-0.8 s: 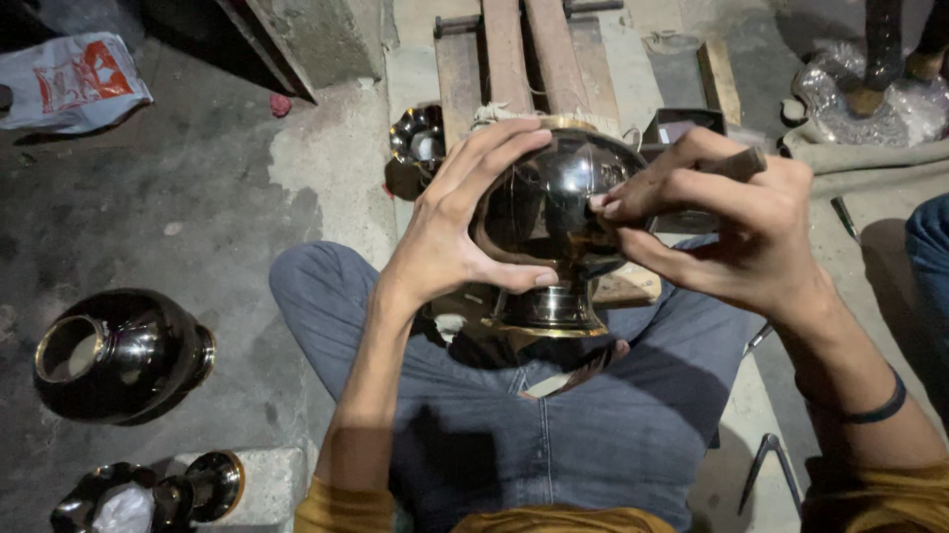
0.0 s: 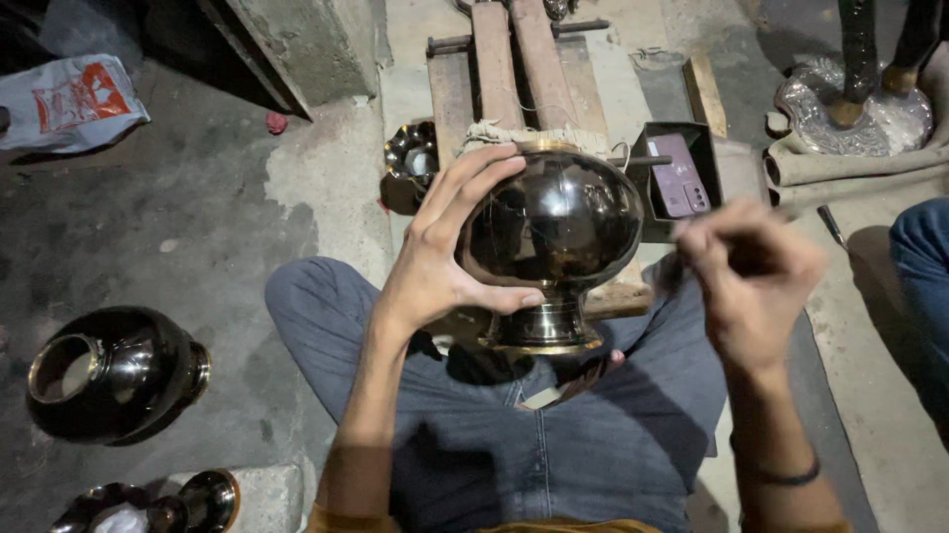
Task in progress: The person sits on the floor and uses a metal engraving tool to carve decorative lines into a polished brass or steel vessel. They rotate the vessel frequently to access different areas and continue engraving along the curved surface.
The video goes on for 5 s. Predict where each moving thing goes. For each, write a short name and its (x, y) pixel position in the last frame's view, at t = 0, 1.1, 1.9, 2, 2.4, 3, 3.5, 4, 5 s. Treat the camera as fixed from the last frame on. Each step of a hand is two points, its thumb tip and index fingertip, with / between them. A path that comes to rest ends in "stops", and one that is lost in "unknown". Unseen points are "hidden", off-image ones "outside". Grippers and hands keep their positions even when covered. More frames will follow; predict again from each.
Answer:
glossy black vase with brass rims: (549, 232) (559, 274) (567, 274) (567, 274) (568, 274) (557, 286) stops
metal engraving tool with dark handle: (719, 225) (638, 368) (644, 368) (646, 368) (645, 369) (717, 255) (701, 250) (709, 246) (713, 263)
left hand: (533, 299)/(519, 164) (558, 253)/(537, 194) (550, 276)/(540, 185) (529, 236)/(543, 186) (546, 226)/(535, 171) (490, 267)/(494, 205) (479, 278)/(499, 217) (475, 277)/(500, 218) (472, 277)/(497, 219)
right hand: (685, 231)/(683, 242) (608, 358)/(597, 334) (619, 363)/(610, 335) (620, 364)/(613, 336) (622, 361)/(613, 336) (675, 263)/(727, 183) (635, 250)/(653, 220) (636, 251)/(644, 235) (646, 263)/(655, 250)

